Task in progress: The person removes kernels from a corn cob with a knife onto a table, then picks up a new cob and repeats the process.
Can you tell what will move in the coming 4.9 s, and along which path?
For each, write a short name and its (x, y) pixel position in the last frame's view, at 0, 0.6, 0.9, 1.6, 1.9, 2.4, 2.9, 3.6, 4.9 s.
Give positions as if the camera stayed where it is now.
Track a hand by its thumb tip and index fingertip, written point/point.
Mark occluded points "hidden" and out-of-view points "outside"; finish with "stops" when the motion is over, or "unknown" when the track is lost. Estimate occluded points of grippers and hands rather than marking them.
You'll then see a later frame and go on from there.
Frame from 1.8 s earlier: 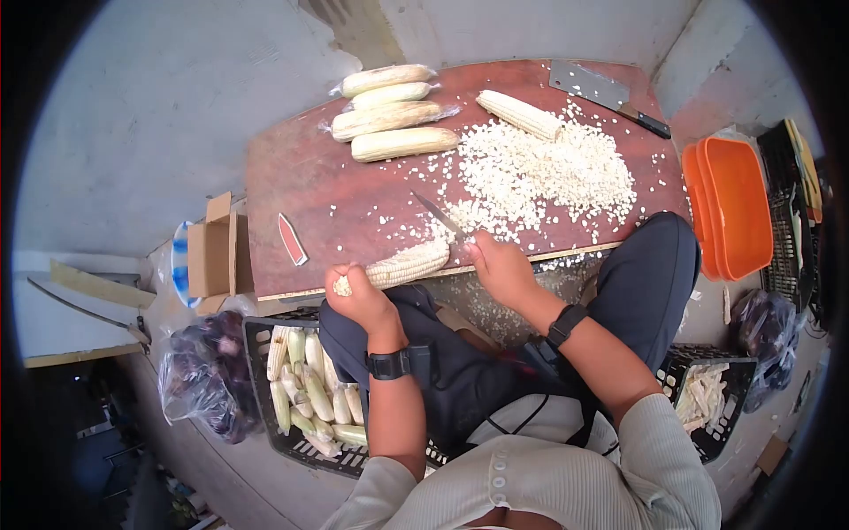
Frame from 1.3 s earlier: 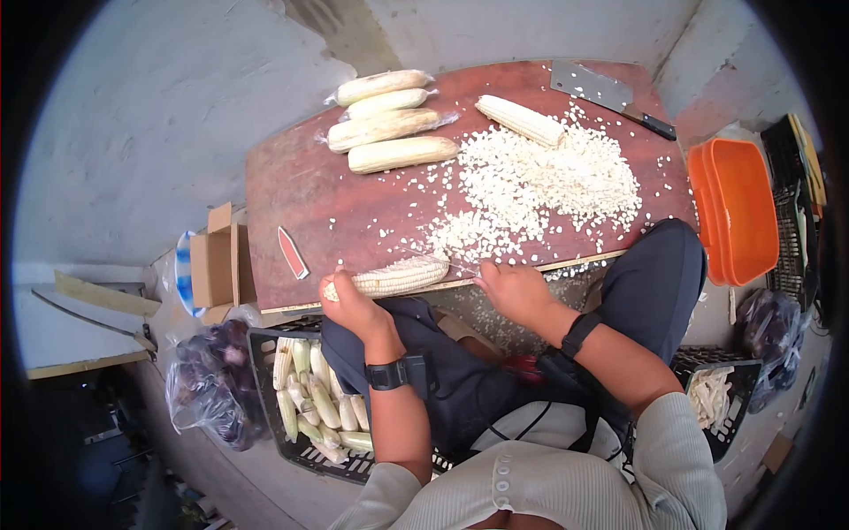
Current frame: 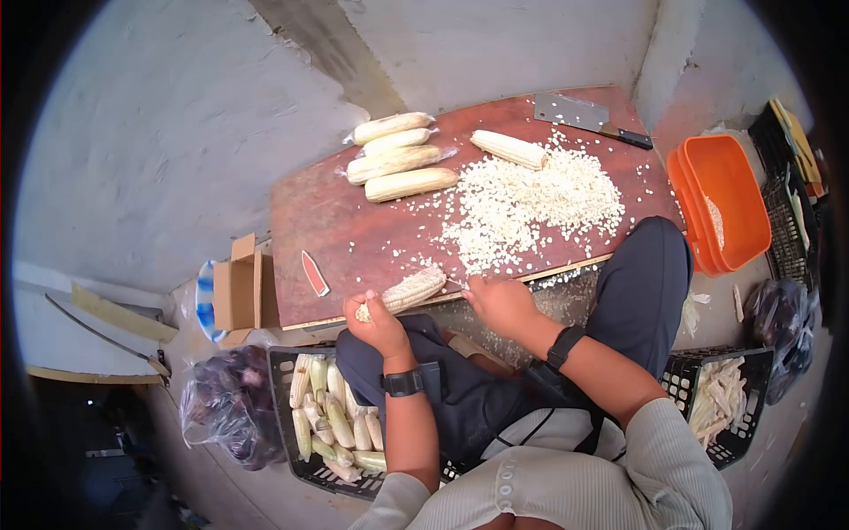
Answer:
partly cut white corn cob: (405, 291) (387, 294) (357, 294) (399, 295) (402, 293) (417, 276) (433, 272) (432, 269) (421, 266)
small pointed knife: (452, 281) (466, 249) (410, 295) (476, 265) (513, 226) (505, 248) (466, 264) (441, 280) (414, 242)
left hand: (371, 294)/(372, 301) (340, 307)/(350, 310) (316, 325)/(332, 320) (358, 287)/(364, 292) (363, 284)/(366, 288) (412, 267)/(393, 269) (406, 275)/(409, 260) (403, 276)/(401, 263) (412, 268)/(399, 261)
right hand: (469, 292)/(482, 290) (476, 269)/(486, 273) (432, 300)/(443, 298) (500, 275)/(512, 275) (532, 242)/(542, 243) (523, 275)/(531, 269) (491, 293)/(496, 281) (478, 301)/(477, 284) (440, 270)/(449, 264)

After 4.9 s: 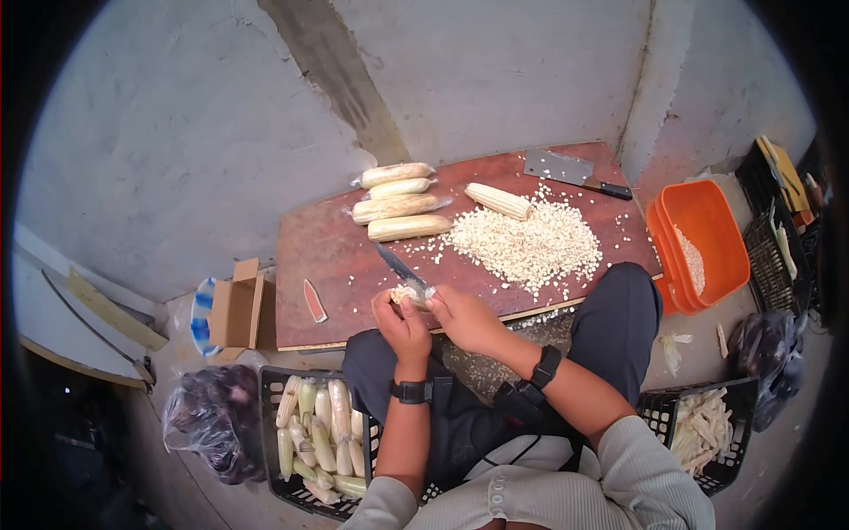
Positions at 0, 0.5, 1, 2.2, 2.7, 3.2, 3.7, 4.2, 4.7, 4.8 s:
partly cut white corn cob: (413, 297) (427, 299) (428, 293) (429, 294) (427, 287) (419, 288) (424, 295) (434, 293) (430, 285) (430, 285)
small pointed knife: (409, 276) (440, 313) (429, 305) (438, 309) (427, 298) (413, 279) (437, 268) (444, 312) (431, 294) (428, 290)
left hand: (405, 298)/(394, 292) (399, 299)/(393, 293) (403, 295)/(396, 293) (400, 293)/(392, 288) (401, 287)/(392, 287) (400, 283)/(391, 282) (406, 292)/(395, 288) (405, 290)/(399, 288) (401, 282)/(395, 286) (400, 281)/(394, 286)
right hand: (429, 300)/(437, 297) (461, 335)/(474, 333) (461, 330)/(466, 326) (465, 335)/(477, 332) (461, 320)/(465, 318) (434, 302)/(448, 302) (454, 293)/(463, 299) (463, 339)/(477, 335) (449, 315)/(466, 313) (444, 310)/(459, 309)

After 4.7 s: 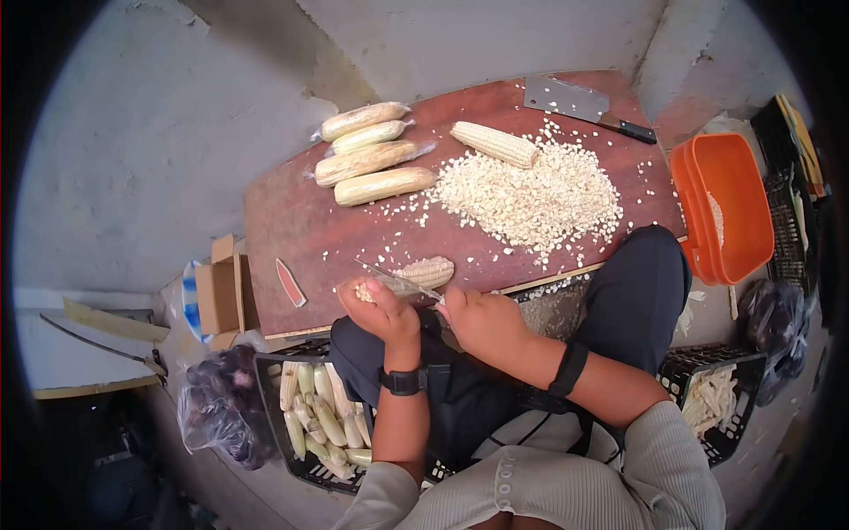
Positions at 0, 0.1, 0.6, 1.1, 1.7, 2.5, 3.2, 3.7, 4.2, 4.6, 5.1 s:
partly cut white corn cob: (413, 277) (413, 275) (404, 285) (423, 282) (416, 275) (408, 290) (404, 286) (400, 286) (405, 292) (407, 290) (409, 284)
small pointed knife: (415, 286) (410, 282) (408, 256) (427, 298) (411, 284) (428, 268) (437, 298) (395, 272) (421, 277) (435, 302) (432, 289)
left hand: (373, 281)/(368, 281) (372, 279)/(368, 280) (373, 287)/(370, 284) (368, 286)/(369, 283) (367, 278)/(368, 282) (365, 287)/(362, 290) (360, 275)/(360, 284) (359, 279)/(360, 286) (356, 284)/(359, 288) (355, 284)/(361, 288) (367, 278)/(368, 289)
right hand: (440, 311)/(461, 308) (432, 306)/(452, 302) (421, 276)/(431, 283) (450, 321)/(469, 314) (434, 307)/(455, 302) (449, 296)/(464, 300) (455, 317)/(475, 312) (413, 295)/(434, 296) (439, 306)/(456, 307) (456, 321)/(473, 316) (449, 307)/(470, 306)

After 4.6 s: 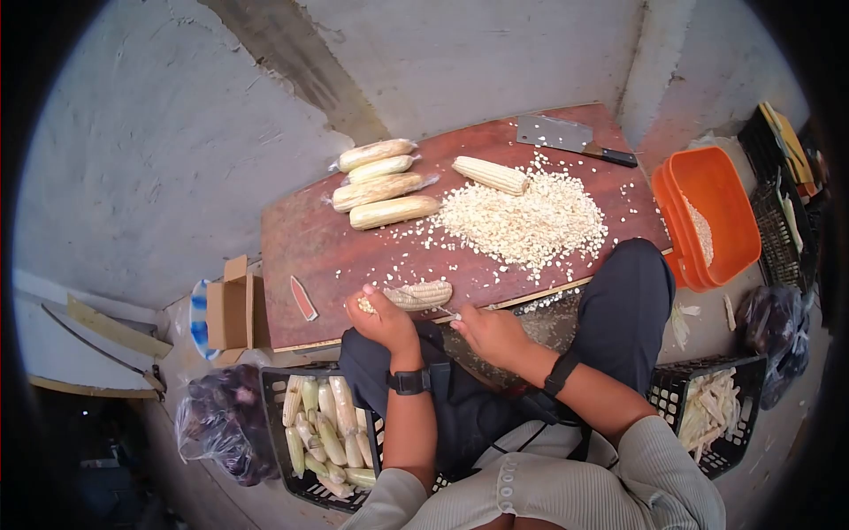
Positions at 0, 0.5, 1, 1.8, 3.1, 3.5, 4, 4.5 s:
small pointed knife: (438, 307) (435, 297) (432, 289) (443, 297) (430, 277) (433, 273) (443, 296) (450, 294)
left hand: (367, 288)/(372, 294) (379, 282)/(379, 294) (390, 282)/(388, 295) (373, 290)/(371, 297) (396, 280)/(394, 293) (401, 288)/(398, 298) (375, 296)/(376, 303) (373, 284)/(371, 292)
right hand: (456, 325)/(471, 321) (450, 312)/(469, 311) (454, 308)/(467, 313) (460, 315)/(473, 311) (446, 297)/(456, 305) (442, 296)/(448, 311) (460, 309)/(474, 308) (461, 303)/(476, 294)

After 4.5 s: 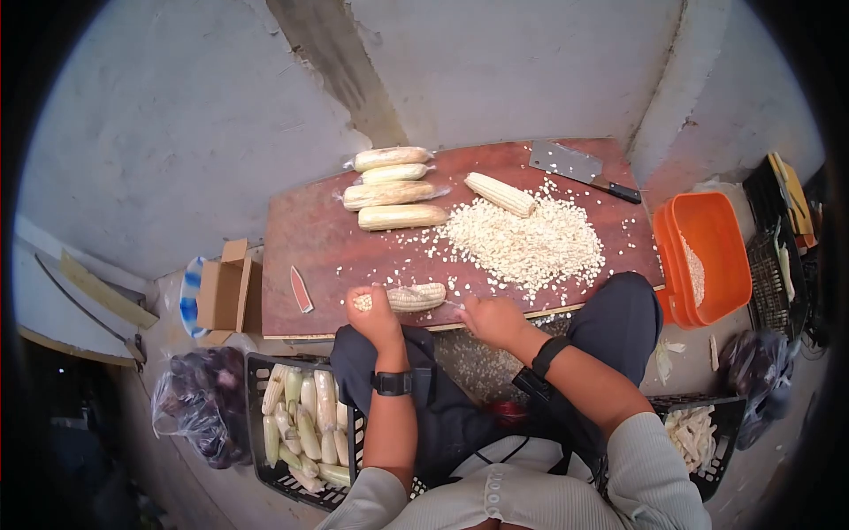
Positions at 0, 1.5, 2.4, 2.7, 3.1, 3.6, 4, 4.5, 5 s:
partly cut white corn cob: (407, 298) (407, 295) (412, 281) (416, 286) (417, 292) (405, 303) (402, 295) stops
small pointed knife: (448, 303) (443, 292) (440, 277) (439, 270) (441, 268) (456, 302) (454, 305) (446, 297) (437, 284)
right hand: (458, 313)/(473, 307) (459, 307)/(471, 307) (454, 288)/(472, 289) (452, 287)/(465, 299) (446, 288)/(450, 306) (470, 319)/(486, 318) (471, 320)/(487, 316) (457, 308)/(472, 311) (447, 301)/(458, 315)

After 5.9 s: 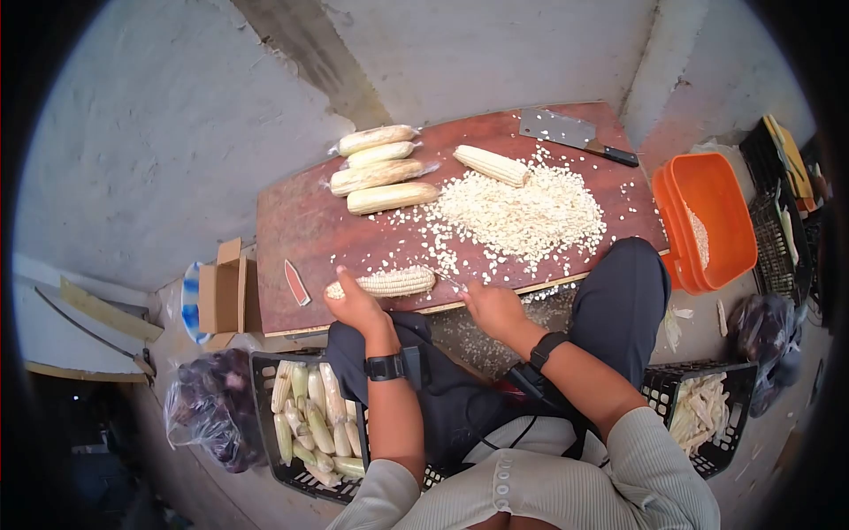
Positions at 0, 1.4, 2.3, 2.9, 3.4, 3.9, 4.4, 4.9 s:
partly cut white corn cob: (385, 282) (397, 278) (402, 285) (406, 284) stops
small pointed knife: (451, 280) (431, 261) (453, 277) (443, 278) (449, 281) (413, 292) (414, 289) (394, 277)
left hand: (340, 270)/(343, 275) (343, 276)/(370, 269) (360, 283)/(379, 274) (364, 281)/(382, 272) (364, 281)/(374, 270) (366, 281)/(375, 272) (364, 280)/(376, 276) (366, 283)/(372, 279)
right hand: (464, 297)/(477, 295) (450, 288)/(460, 286) (464, 295)/(477, 290) (467, 302)/(471, 298) (461, 298)/(472, 295) (428, 315)/(446, 312) (436, 312)/(453, 310) (412, 302)/(430, 301)

